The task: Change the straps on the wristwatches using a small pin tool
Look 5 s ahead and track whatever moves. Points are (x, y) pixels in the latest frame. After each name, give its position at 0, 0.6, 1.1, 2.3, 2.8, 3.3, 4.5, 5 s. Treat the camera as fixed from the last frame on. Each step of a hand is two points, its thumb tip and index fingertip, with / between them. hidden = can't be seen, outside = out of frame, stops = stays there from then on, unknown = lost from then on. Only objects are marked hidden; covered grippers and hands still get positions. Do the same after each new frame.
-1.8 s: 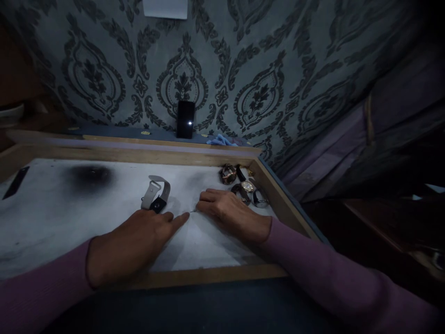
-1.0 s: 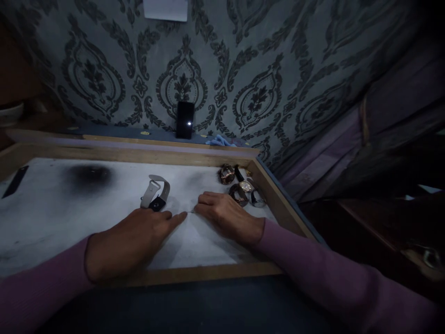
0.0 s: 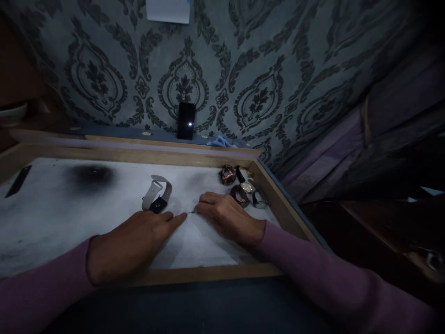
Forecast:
small metal pin tool: (193, 212) (193, 212) (192, 213) (191, 213) (188, 212) (188, 213) (177, 209) (178, 205)
left hand: (163, 234)/(189, 222) (162, 234)/(189, 223) (166, 235)/(191, 223) (159, 235)/(183, 225) (163, 231)/(188, 223) (160, 230)/(182, 226) (158, 216)/(166, 222) (155, 218)/(162, 227)
right hand: (199, 210)/(197, 217) (199, 210)/(199, 217) (198, 211)/(199, 217) (195, 210)/(194, 215) (195, 211)/(195, 219) (192, 211)/(190, 216) (174, 212)/(178, 218) (173, 205)/(184, 214)

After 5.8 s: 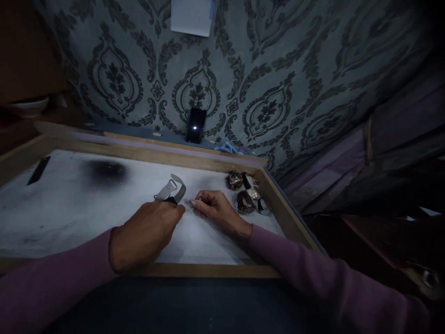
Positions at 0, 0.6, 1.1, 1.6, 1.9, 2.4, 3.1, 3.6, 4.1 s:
small metal pin tool: (196, 199) (201, 205) (200, 207) (206, 208) (207, 213) (201, 217) (200, 219) stops
left hand: (164, 222)/(173, 229) (167, 225)/(187, 226) (165, 225)/(187, 225) (166, 223)/(191, 218) (170, 222)/(187, 222) (168, 226)/(184, 227) (169, 228)/(183, 231) stops
right hand: (188, 201)/(196, 211) (197, 209)/(197, 211) (200, 207)/(195, 211) (208, 209)/(204, 212) (210, 214)/(207, 218) (203, 218)/(206, 225) (201, 218)/(206, 227) (202, 218)/(208, 227) (197, 218)/(201, 224)

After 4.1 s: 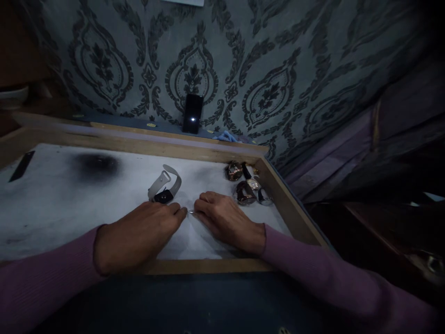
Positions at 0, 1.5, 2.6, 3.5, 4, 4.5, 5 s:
left hand: (165, 225)/(180, 227) (163, 228)/(180, 227) (168, 227)/(178, 229) (165, 217)/(181, 219) (166, 220)/(182, 222) (162, 212)/(174, 216) (170, 211)/(169, 223)

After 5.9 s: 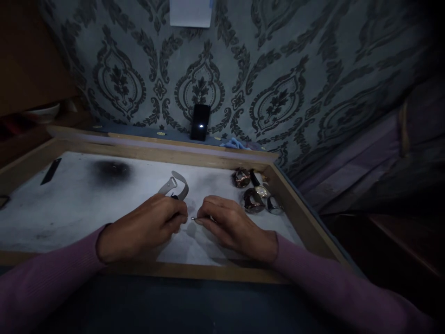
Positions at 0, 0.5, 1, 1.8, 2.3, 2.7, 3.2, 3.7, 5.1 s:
small metal pin tool: (197, 219) (198, 218) (197, 218) (205, 202) (206, 201) (206, 200) (205, 197) (209, 191) (216, 198)
left hand: (183, 217)/(179, 232) (187, 217)/(185, 227) (186, 214)/(180, 229) (194, 204)/(190, 215) (194, 208)/(185, 218) (192, 211)/(186, 219) (194, 207)/(187, 216) (181, 175)/(179, 193) (170, 177)/(161, 167)
right hand: (197, 217)/(202, 225) (199, 219)/(203, 227) (199, 218)/(202, 227) (203, 199)/(203, 202) (200, 204)/(200, 201) (197, 197)/(208, 205) (201, 193)/(199, 191) (203, 188)/(207, 195) (216, 199)/(215, 207)

